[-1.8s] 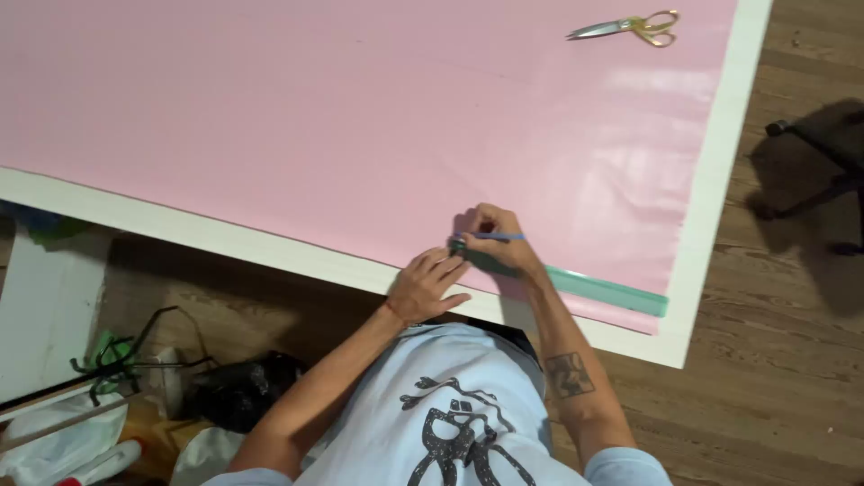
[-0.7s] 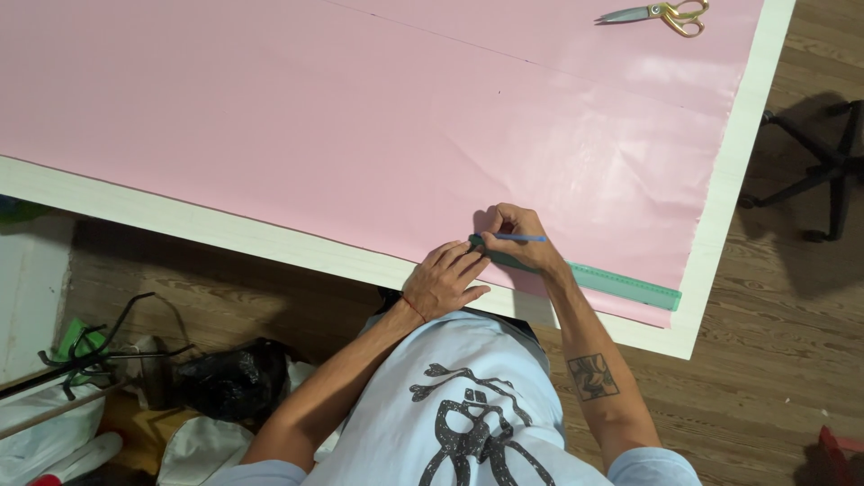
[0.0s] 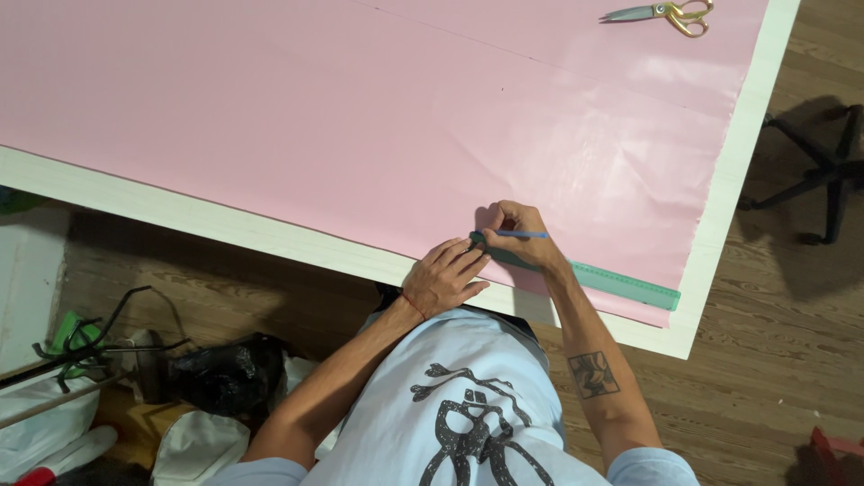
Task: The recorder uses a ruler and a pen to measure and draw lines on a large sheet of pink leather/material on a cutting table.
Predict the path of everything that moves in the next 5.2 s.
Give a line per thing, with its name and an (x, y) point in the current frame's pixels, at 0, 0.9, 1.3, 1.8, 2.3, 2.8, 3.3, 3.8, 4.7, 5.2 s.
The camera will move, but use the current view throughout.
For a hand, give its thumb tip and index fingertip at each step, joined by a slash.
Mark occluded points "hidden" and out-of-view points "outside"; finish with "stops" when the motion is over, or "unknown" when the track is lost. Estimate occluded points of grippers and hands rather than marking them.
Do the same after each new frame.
green transparent ruler: (575, 271) (574, 269) (569, 267) (570, 266) (573, 265) (575, 269) (573, 267) (573, 266) (548, 272) (414, 208)
blue ballpoint pen: (517, 234) (586, 244) (571, 275) (570, 276) (590, 262) (515, 225) (511, 229) (512, 227) (624, 243) (625, 320)
left hand: (487, 286)/(484, 257) (488, 284)/(484, 254) (485, 276)/(481, 254) (488, 275)/(481, 251) (489, 274)/(482, 251) (491, 275)/(484, 253) (490, 274)/(484, 253) (491, 274)/(484, 251) (467, 271)/(458, 254) (429, 211)/(387, 137)
right hand: (482, 232)/(498, 232) (554, 220)/(556, 215) (535, 278)/(548, 249) (533, 274)/(547, 248) (559, 236)/(555, 231) (481, 225)/(494, 223) (477, 228)/(496, 228) (478, 227)/(494, 226) (595, 228)/(585, 222) (598, 293)/(591, 283)

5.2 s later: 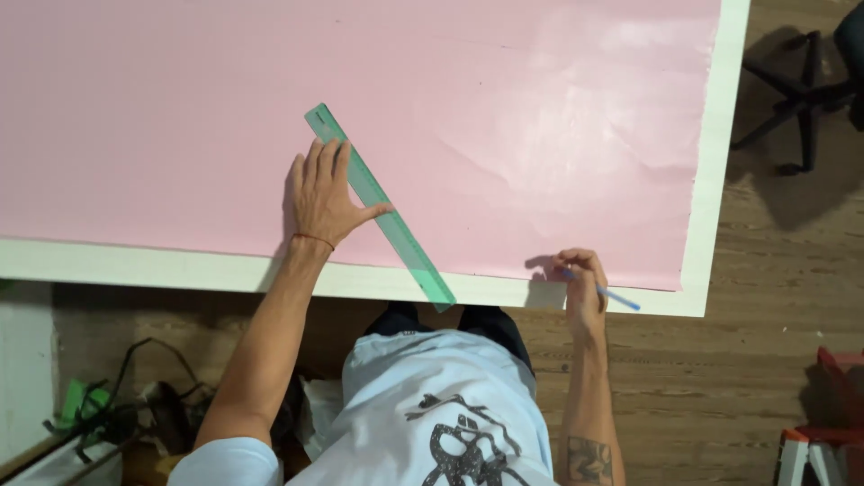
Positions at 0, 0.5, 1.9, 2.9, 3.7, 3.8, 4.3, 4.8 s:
green transparent ruler: (379, 207) (458, 178) stops
blue ballpoint pen: (601, 290) (602, 310) (597, 313) (607, 310) (562, 244) stops
left hand: (394, 207)/(343, 141) (468, 202)/(465, 117) (455, 222)/(462, 123) stops
right hand: (572, 268)/(563, 259) (575, 284)/(567, 277) (573, 287)/(563, 281) (586, 282)/(573, 281) (540, 220)/(544, 220) stops

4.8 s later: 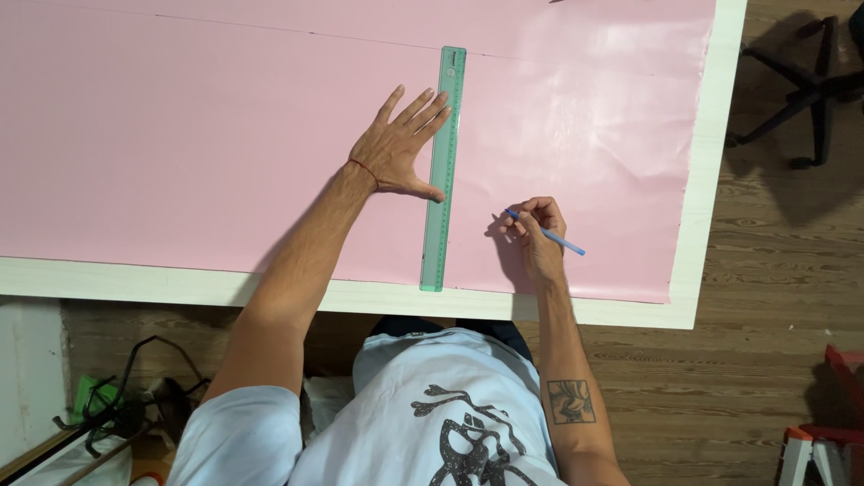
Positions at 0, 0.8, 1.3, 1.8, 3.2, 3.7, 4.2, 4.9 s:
green transparent ruler: (443, 169) (443, 169) (446, 166) (447, 165) (450, 158) (451, 158) (454, 155) (424, 164)
blue ballpoint pen: (545, 231) (544, 230) (547, 227) (548, 225) (501, 65) (497, 69) (491, 245) (525, 292)
left hand: (442, 211)/(444, 111) (443, 207)/(446, 110) (446, 204)/(448, 107) (448, 204)/(450, 105) (450, 203)/(450, 102) (450, 201)/(452, 102) (454, 198)/(453, 99) (429, 203)/(418, 104)
right hand: (522, 209)/(525, 209) (521, 209)/(523, 208) (523, 205)/(526, 205) (524, 205)/(528, 203) (487, 50)/(492, 55) (484, 53)/(490, 59) (474, 237)/(479, 236) (507, 280)/(512, 277)

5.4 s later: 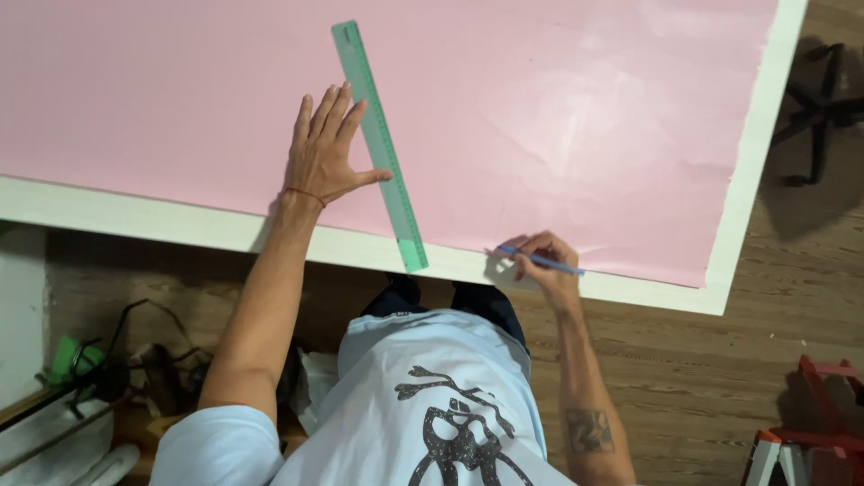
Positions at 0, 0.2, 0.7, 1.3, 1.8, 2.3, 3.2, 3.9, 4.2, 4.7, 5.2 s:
green transparent ruler: (381, 146) (385, 138) (385, 132) (385, 132) (385, 132) (379, 159) (393, 180) (448, 72) (493, 82) stops
blue ballpoint pen: (540, 259) (540, 248) (530, 245) (531, 243) (548, 234) (571, 236) (496, 256) (549, 171) (573, 154) (567, 164) (562, 170)
left hand: (394, 187)/(363, 103) (384, 160)/(351, 105) (359, 165)/(320, 126) (359, 164)/(321, 124) (361, 168)/(343, 130) (396, 206)/(379, 180) (368, 195)/(340, 159) (437, 92)/(391, 50) (431, 131)/(411, 80) (422, 152)/(409, 87) (419, 154)/(410, 87)
right hand: (518, 253)/(523, 251) (516, 246)/(530, 247) (506, 239)/(526, 241) (507, 237)/(524, 238) (526, 223)/(535, 228) (566, 216)/(552, 217) (491, 239)/(498, 214) (554, 158)/(559, 134) (575, 140)/(587, 114) (568, 148)/(583, 124) (561, 155)/(580, 132)

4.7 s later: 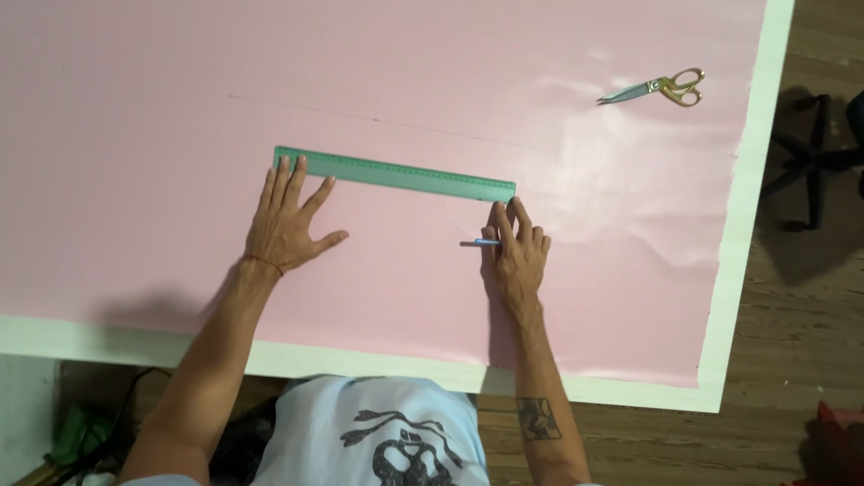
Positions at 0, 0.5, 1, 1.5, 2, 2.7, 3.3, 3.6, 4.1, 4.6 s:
green transparent ruler: (394, 174) (398, 178) (402, 179) (400, 179) (459, 189) (480, 177) (481, 179) (475, 177) stops
blue ballpoint pen: (487, 242) (485, 247) (486, 246) (488, 247) (438, 184) (422, 151) (423, 151) (444, 124) (457, 116) (458, 118)
left hand: (347, 237)/(330, 177) (345, 238)/(331, 177) (347, 237)/(333, 180) (349, 239)/(334, 178) (406, 255)/(386, 203) (428, 244)/(421, 196) (426, 243)/(419, 198) (426, 240)/(419, 182) (420, 230)/(411, 184) (423, 233)/(411, 183)
right hand: (487, 227)/(500, 203) (481, 234)/(500, 210) (484, 236)/(503, 209) (485, 234)/(505, 208) (416, 171)/(418, 168) (389, 155)/(405, 150) (390, 152)/(405, 151) (416, 117)/(430, 125) (431, 105)/(447, 114) (432, 107)/(448, 116)

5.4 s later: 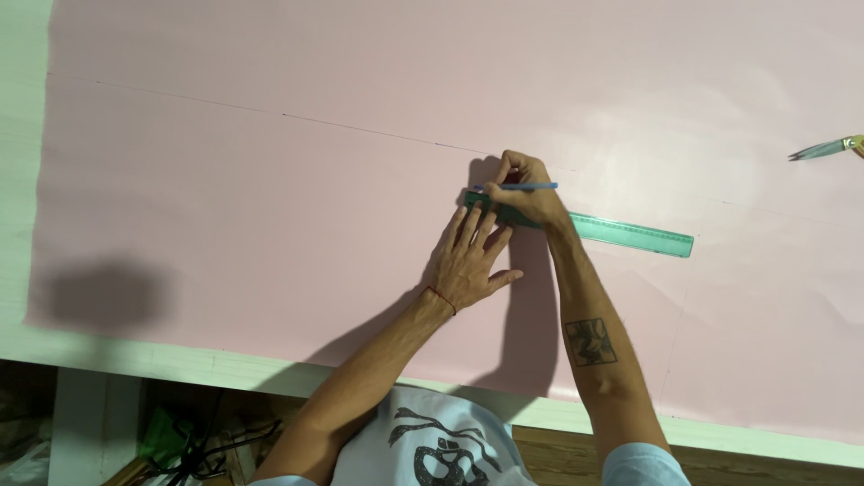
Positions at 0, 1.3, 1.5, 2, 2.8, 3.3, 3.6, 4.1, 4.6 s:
green transparent ruler: (578, 224) (582, 225) (582, 227) (569, 250) (517, 246) (518, 250) (518, 248) (519, 250) (551, 264)
blue ballpoint pen: (518, 186) (519, 188) (544, 181) (559, 292) (603, 312) (601, 317) (603, 315) (605, 316) (639, 269)
left hand: (521, 276)/(506, 228) (524, 274)/(511, 228) (523, 276)/(512, 228) (512, 304)/(502, 250) (465, 281)/(450, 250) (453, 274)/(448, 251) (454, 274)/(446, 249) (456, 275)/(449, 251) (491, 287)/(482, 260)
right hand: (487, 185)/(502, 185) (490, 187)/(505, 186) (515, 168)/(523, 173) (565, 272)/(561, 246) (611, 290)/(621, 270) (606, 290)/(624, 273) (607, 288)/(625, 271) (608, 291)/(624, 273) (632, 245)/(610, 254)

